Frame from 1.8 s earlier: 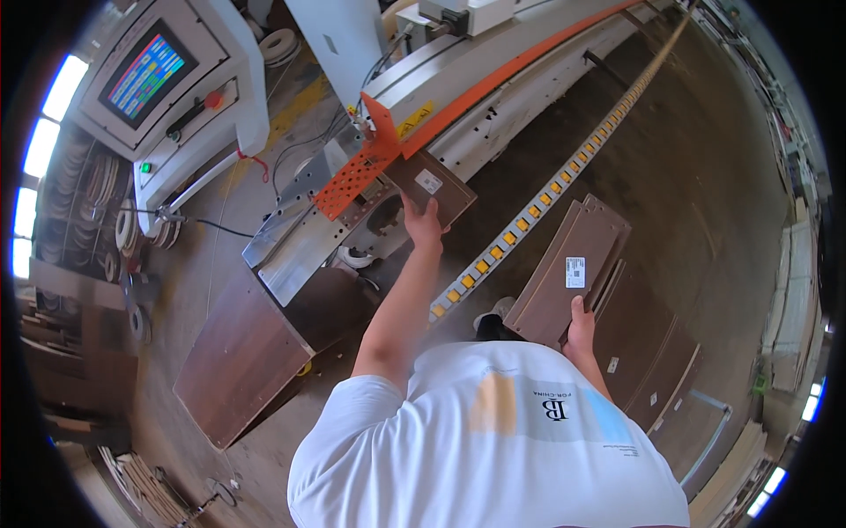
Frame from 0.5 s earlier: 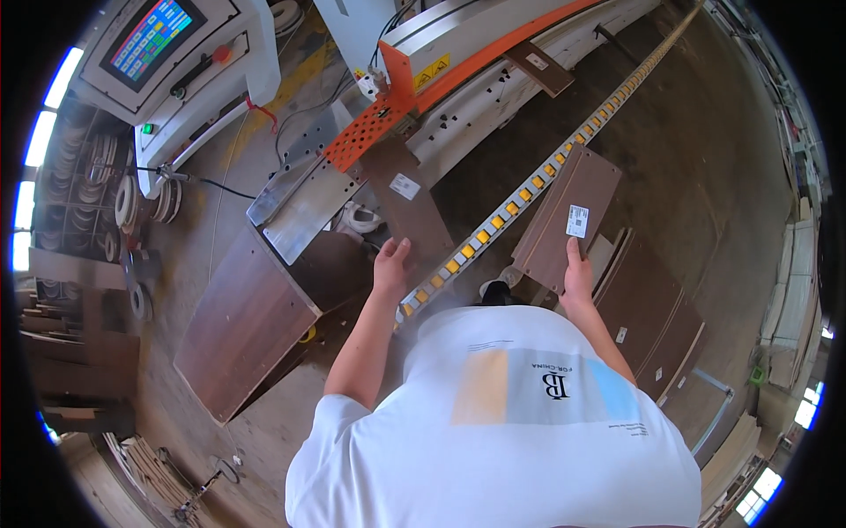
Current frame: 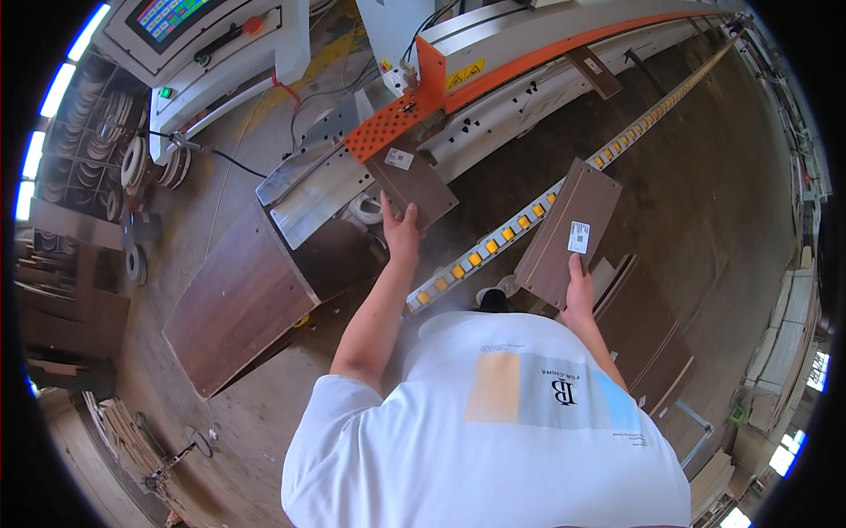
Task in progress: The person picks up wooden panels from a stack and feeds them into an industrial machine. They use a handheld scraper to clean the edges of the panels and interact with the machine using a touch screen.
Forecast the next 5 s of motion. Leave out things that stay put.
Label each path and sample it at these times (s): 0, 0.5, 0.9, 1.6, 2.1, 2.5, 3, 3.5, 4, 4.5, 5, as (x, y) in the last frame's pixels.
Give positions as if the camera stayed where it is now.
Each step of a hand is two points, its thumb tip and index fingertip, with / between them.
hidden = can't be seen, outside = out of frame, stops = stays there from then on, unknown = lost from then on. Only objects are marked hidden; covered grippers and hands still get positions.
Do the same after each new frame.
small brown wooden panel: (411, 182) (444, 158) (483, 133) (689, 52) stops
small brown wooden panel: (572, 235) (591, 226) (607, 238) (600, 245) (423, 200) (421, 177) (513, 135) (627, 96) stops
small brown wooden panel: hidden hidden hidden (579, 233) (576, 234) (574, 229) (581, 233) (580, 235) (566, 223) (511, 218) (400, 193)
left hand: (415, 206)/(385, 193) (444, 183)/(414, 168) (483, 171)/(463, 149) (499, 269)/(505, 265) (415, 227)/(419, 227) (409, 205)/(384, 193) (442, 178)/(416, 164) (501, 177)/(487, 162) (522, 247)/(519, 240) (478, 247)/(476, 243) (395, 203)/(379, 196)
right hand: (578, 255)/(569, 253) (582, 259)/(576, 256) (577, 269)/(574, 263) (574, 258)/(566, 260) (580, 255)/(575, 257) (578, 253)/(574, 252) (587, 258)/(584, 257) (586, 270)/(586, 267) (617, 240)/(637, 224) (606, 235)/(606, 228) (557, 275)/(560, 279)

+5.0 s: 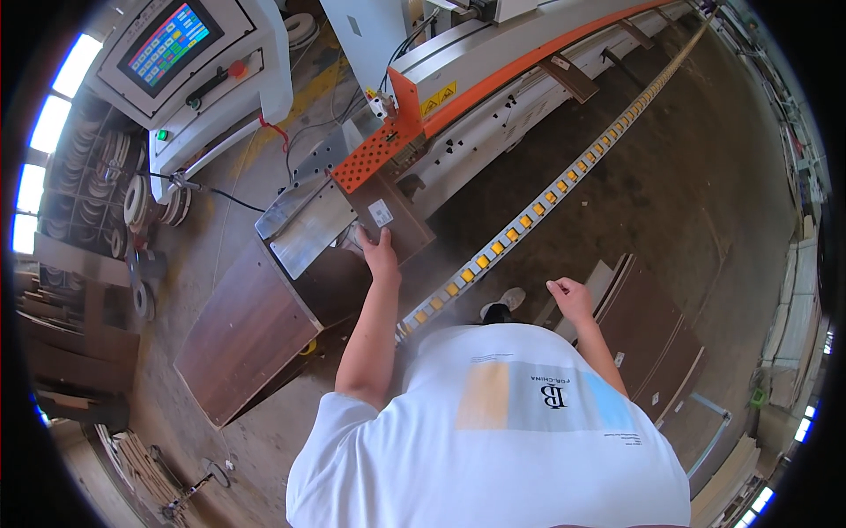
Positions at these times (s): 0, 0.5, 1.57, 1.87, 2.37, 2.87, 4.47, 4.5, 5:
small brown wooden panel: (389, 219) (417, 194) (525, 114) (525, 114) (525, 114) (525, 114) hidden hidden hidden
large brown wooden panel: (640, 327) (640, 327) (640, 327) (640, 327) (640, 327) (640, 327) (583, 377) (580, 382) (568, 395)
metal air gun with scraper tip and hose: (173, 178) (173, 178) (176, 190) (281, 142) (526, 399) (494, 422) hidden hidden hidden
left hand: (386, 230)/(371, 224) (413, 204)/(386, 193) (194, 178)/(177, 176) (276, 137)/(292, 128) (505, 368)/(504, 347) (474, 392)/(479, 374) (188, 144)/(191, 147) (186, 147)/(190, 152) (374, 236)/(378, 223)
right hand: (551, 283)/(555, 286) (562, 303)/(564, 305) (562, 345)/(564, 353) (540, 385)/(539, 387) (474, 461)/(468, 459) (445, 465)/(440, 461) (497, 412)/(493, 414) (494, 415)/(488, 417) (482, 439)/(473, 430)

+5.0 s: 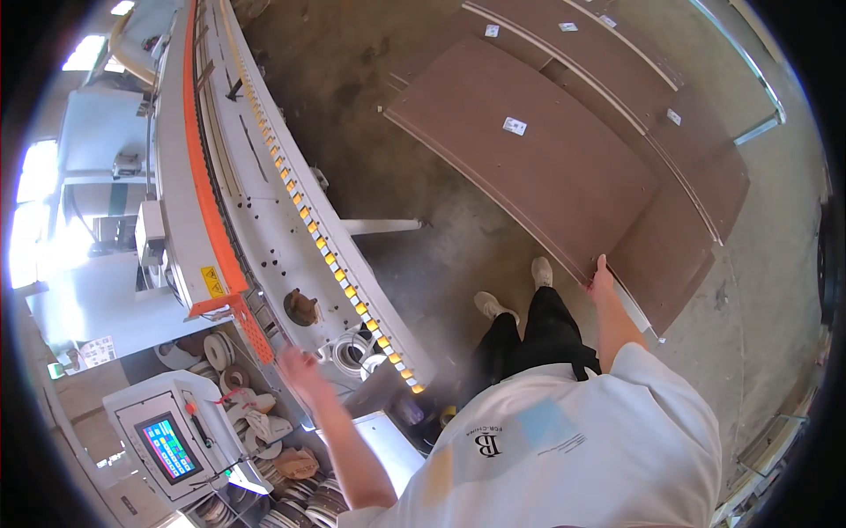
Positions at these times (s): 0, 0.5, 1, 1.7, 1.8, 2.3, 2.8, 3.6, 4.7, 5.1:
large brown wooden panel: (522, 152) (555, 190) (497, 214) (393, 301) (385, 306) (369, 267) (263, 93) stops
large brown wooden panel: (661, 251) (661, 251) (661, 251) (661, 251) (661, 251) (661, 251) (661, 251) (606, 195) (588, 220) (586, 202)
left hand: (296, 350)/(293, 343) (527, 226)/(525, 229) (500, 287)/(499, 282) (424, 388)/(418, 386) (418, 390)/(410, 387) (392, 362)/(378, 353) (373, 317)/(366, 310) (499, 160)/(481, 141) (556, 232)/(555, 228) (588, 237)/(588, 236)
right hand: (604, 255)/(593, 262) (647, 306)/(634, 312) (658, 254)/(646, 259) (529, 264)/(541, 254) (521, 276)/(534, 261) (487, 247)/(502, 233) (502, 228)/(506, 216) (641, 312)/(649, 319) (673, 328)/(657, 332) (696, 304)/(686, 305)

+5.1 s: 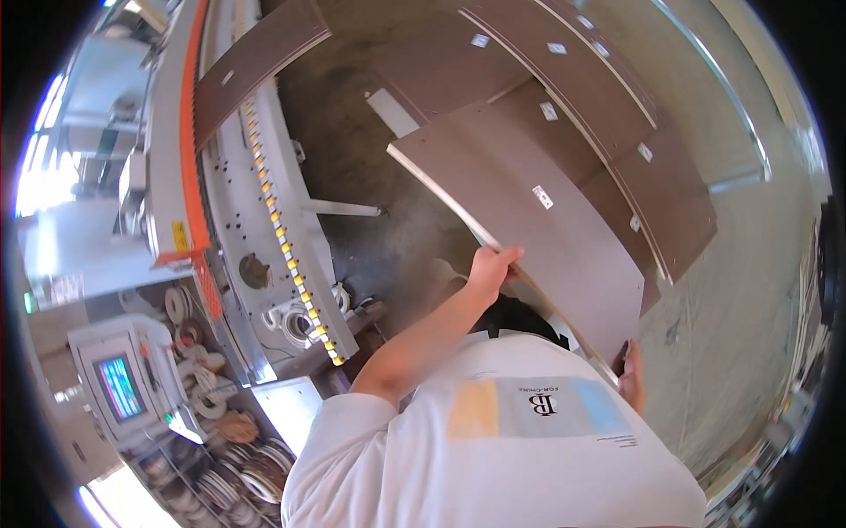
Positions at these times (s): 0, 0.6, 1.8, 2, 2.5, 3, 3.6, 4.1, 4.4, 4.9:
large brown wooden panel: (535, 218) (370, 253) (350, 276) (344, 280) (335, 289) (328, 300) (329, 297) (325, 299) (324, 306) (287, 317)
metal air gun with scraper tip and hose: hidden hidden (178, 411) (173, 414) (275, 369) (293, 431) (313, 453) (378, 404) (349, 390) (283, 382)
left hand: (518, 251)/(519, 250) (375, 314)/(387, 310) (195, 390)/(189, 398) (195, 398)/(196, 401) (305, 365)/(318, 375) (329, 422)/(341, 423) (340, 440)/(353, 446) (391, 393)/(391, 395) (379, 390)/(381, 392) (312, 359)/(314, 351)
right hand: (633, 337)/(623, 335) (537, 208)/(540, 219) (492, 257)/(512, 246) (492, 260)/(501, 260) (496, 251)/(494, 259) (494, 257)/(486, 272) (485, 255)/(486, 252) (485, 253)/(483, 255) (472, 276)/(480, 271) (441, 273)/(462, 257)

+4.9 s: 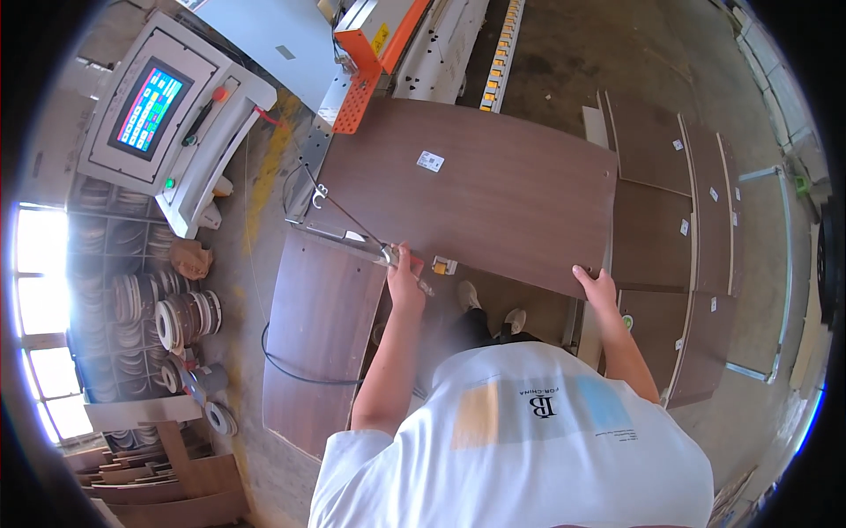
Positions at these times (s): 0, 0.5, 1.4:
large brown wooden panel: (463, 189) (499, 130) (571, 94)
metal air gun with scraper tip and hose: (377, 243) (396, 176) (564, 357)
left hand: (402, 247)/(399, 242) (421, 185)/(426, 191) (541, 358)/(533, 346)
right hand: (576, 267)/(588, 269) (593, 209)/(602, 214) (567, 382)/(562, 382)

